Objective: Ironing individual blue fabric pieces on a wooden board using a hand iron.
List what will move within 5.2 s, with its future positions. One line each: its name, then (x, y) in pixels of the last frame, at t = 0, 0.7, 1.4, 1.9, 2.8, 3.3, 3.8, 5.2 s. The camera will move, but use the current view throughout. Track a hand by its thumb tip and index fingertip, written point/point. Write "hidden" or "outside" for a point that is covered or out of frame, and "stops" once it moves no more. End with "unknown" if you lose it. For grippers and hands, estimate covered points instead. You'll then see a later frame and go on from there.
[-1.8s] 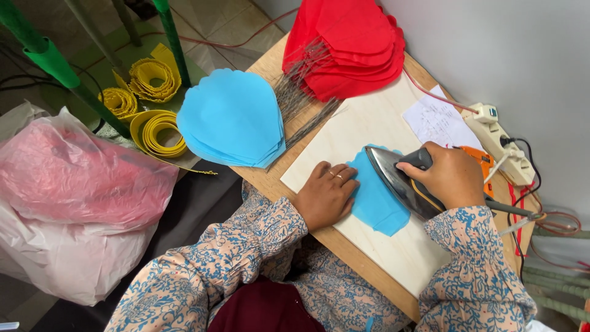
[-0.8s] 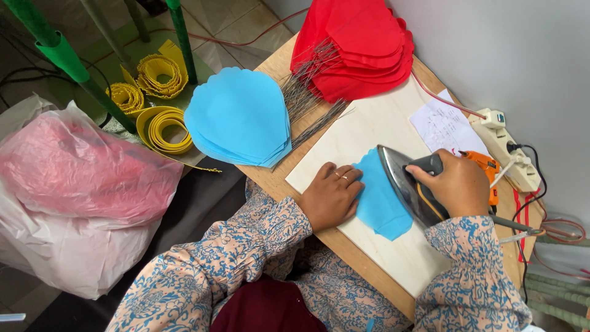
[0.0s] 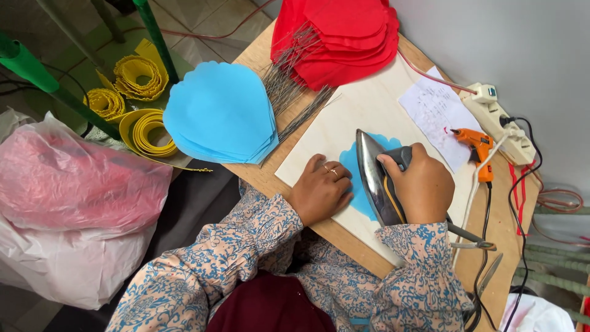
gray hand iron: (385, 181) (396, 177) (413, 185) (403, 186) (427, 190) (450, 200) (409, 201) (400, 213)
blue fabric petal: (365, 179) (368, 179) (377, 179) (377, 179) (377, 179) (382, 181) (375, 173) (375, 176)
left hand: (351, 193)/(346, 186) (351, 192)/(347, 182) (359, 191)/(354, 170) (362, 201)/(354, 153) (360, 202)/(358, 157) (350, 191)/(359, 158) (381, 147)/(393, 141) (380, 151)/(389, 141)
right hand: (383, 157)/(412, 158) (394, 154)/(425, 159) (411, 163)/(444, 169) (400, 161)/(430, 170) (425, 165)/(456, 181) (444, 187)/(464, 183) (398, 203)/(416, 193) (393, 223)/(409, 211)

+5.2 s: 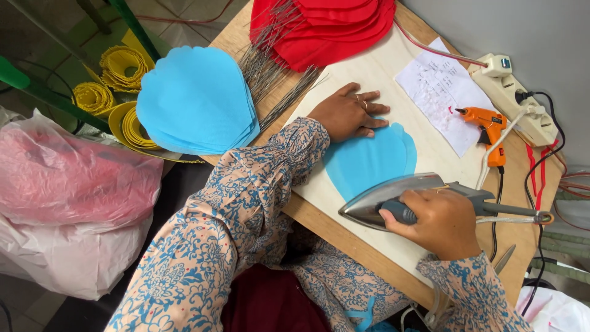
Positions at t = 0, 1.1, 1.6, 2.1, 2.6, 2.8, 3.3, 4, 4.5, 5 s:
gray hand iron: (395, 204) (388, 193) (400, 220) (393, 192) (382, 180) (378, 180) (381, 193) (401, 170) (392, 170) (396, 200)
blue fabric petal: (369, 164) (366, 158) (367, 166) (364, 151) (367, 144) (368, 145) (370, 149) (365, 145) (366, 147) (369, 154)
left hand: (376, 137)/(386, 125) (368, 143)/(383, 131) (366, 142)/(381, 130) (369, 117)/(385, 110) (367, 128)/(379, 123) (368, 128)/(383, 126) (371, 134)/(383, 123) (359, 106)/(376, 92) (365, 121)/(374, 114) (366, 120)/(375, 113)
right hand: (386, 215)/(405, 202) (378, 200)/(399, 190) (388, 230)/(411, 225) (382, 206)/(402, 196) (367, 203)/(381, 189) (368, 196)/(385, 184) (372, 211)/(388, 199) (393, 167)/(417, 166) (383, 178)/(402, 167) (387, 208)/(407, 198)

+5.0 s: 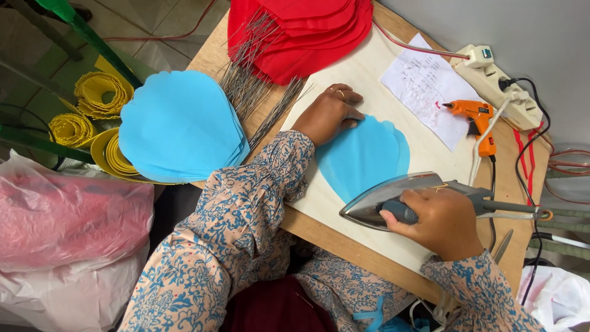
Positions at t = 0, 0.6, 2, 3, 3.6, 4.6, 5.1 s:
gray hand iron: (395, 204) (440, 183) (371, 152) (391, 140) (417, 133) (440, 130) (418, 144)
blue fabric petal: (362, 159) (365, 169) (339, 161) (353, 165) (364, 164) (196, 125) (183, 127)
left hand: (355, 124)/(363, 116) (346, 198)/(340, 185) (345, 225)/(336, 186) (349, 204)/(335, 185) (336, 162)/(328, 148) (150, 125)/(138, 114) (154, 130)/(122, 109)
right hand: (387, 213)/(405, 201) (437, 164)/(465, 157) (368, 120)/(401, 116) (387, 112)/(418, 105) (415, 107)/(447, 100) (461, 104)/(487, 105) (428, 116)/(448, 114)

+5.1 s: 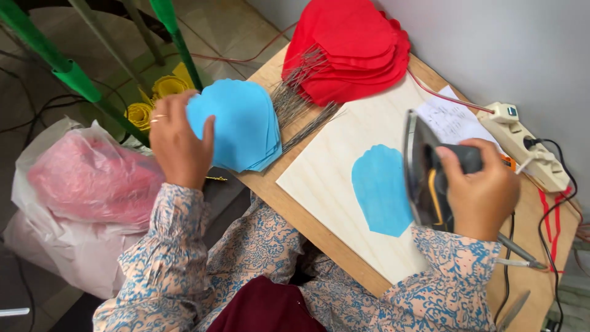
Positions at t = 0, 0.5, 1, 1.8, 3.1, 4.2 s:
gray hand iron: (431, 172) (382, 178) (386, 171) (385, 172) (375, 178) (371, 195)
left hand: (211, 116)/(194, 94) (350, 222)/(356, 203) (349, 221)/(356, 202) (345, 221)/(355, 204) (318, 203)/(329, 196) (314, 201)/(326, 191)
right hand: (441, 148)/(461, 149) (383, 152)/(401, 150) (387, 142)/(408, 145) (390, 141)/(416, 149) (379, 149)/(407, 156) (373, 169)/(400, 174)

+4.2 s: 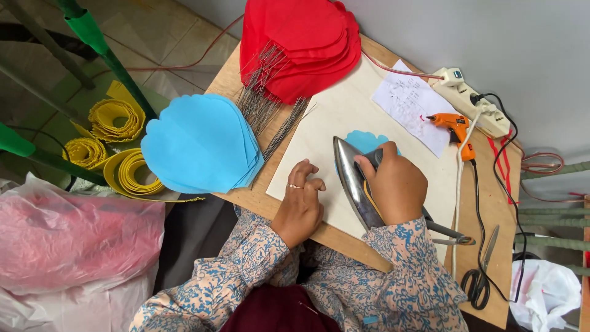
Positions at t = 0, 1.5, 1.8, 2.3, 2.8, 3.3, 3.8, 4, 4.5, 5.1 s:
gray hand iron: (363, 183) (394, 160) (395, 167) (413, 156) (475, 155) (476, 160) (380, 170) (373, 167) stops
blue fabric petal: (365, 144) (365, 144) (365, 144) (365, 144) (404, 178) (368, 174) (338, 180) stops
left hand: (309, 201)/(320, 190) (336, 211)/(348, 186) (336, 210)/(348, 186) (337, 212)/(348, 187) (346, 183)/(343, 158) (362, 222)/(355, 182) (355, 244)/(357, 200) (354, 242)/(356, 199) (353, 239)/(349, 203) (352, 238)/(348, 204)
right hand: (361, 158)/(385, 157) (394, 131)/(423, 135) (397, 140)/(423, 143) (417, 127)/(439, 129) (518, 151)/(527, 153) (515, 155)/(522, 157) (371, 151)/(388, 144) (363, 146)/(383, 142) (364, 141)/(388, 137) (365, 137)/(390, 137)

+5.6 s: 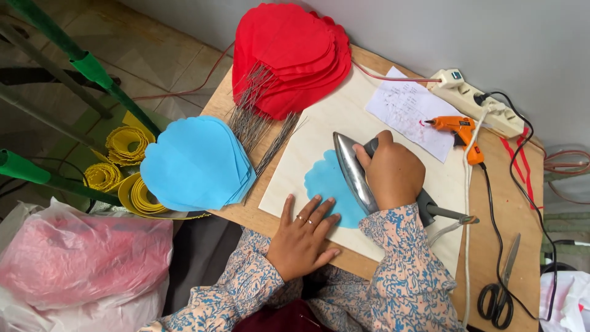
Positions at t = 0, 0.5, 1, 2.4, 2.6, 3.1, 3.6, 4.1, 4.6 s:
gray hand iron: (363, 173) (364, 175) (374, 176) (358, 174) (357, 180) (353, 170) (351, 177) (356, 165) (407, 176)
left hand: (342, 251)/(339, 215) (342, 249)/(338, 215) (341, 250)/(338, 216) (330, 239)/(325, 221) (331, 240)/(326, 221) (331, 239)/(328, 218) stops
right hand: (357, 148)/(384, 149) (359, 148)/(386, 151) (367, 152)/(395, 150) (353, 152)/(376, 150) (350, 157)/(377, 155) (347, 145)/(373, 145) (345, 150)/(371, 155) (348, 139)/(376, 138) (403, 151)/(432, 150)

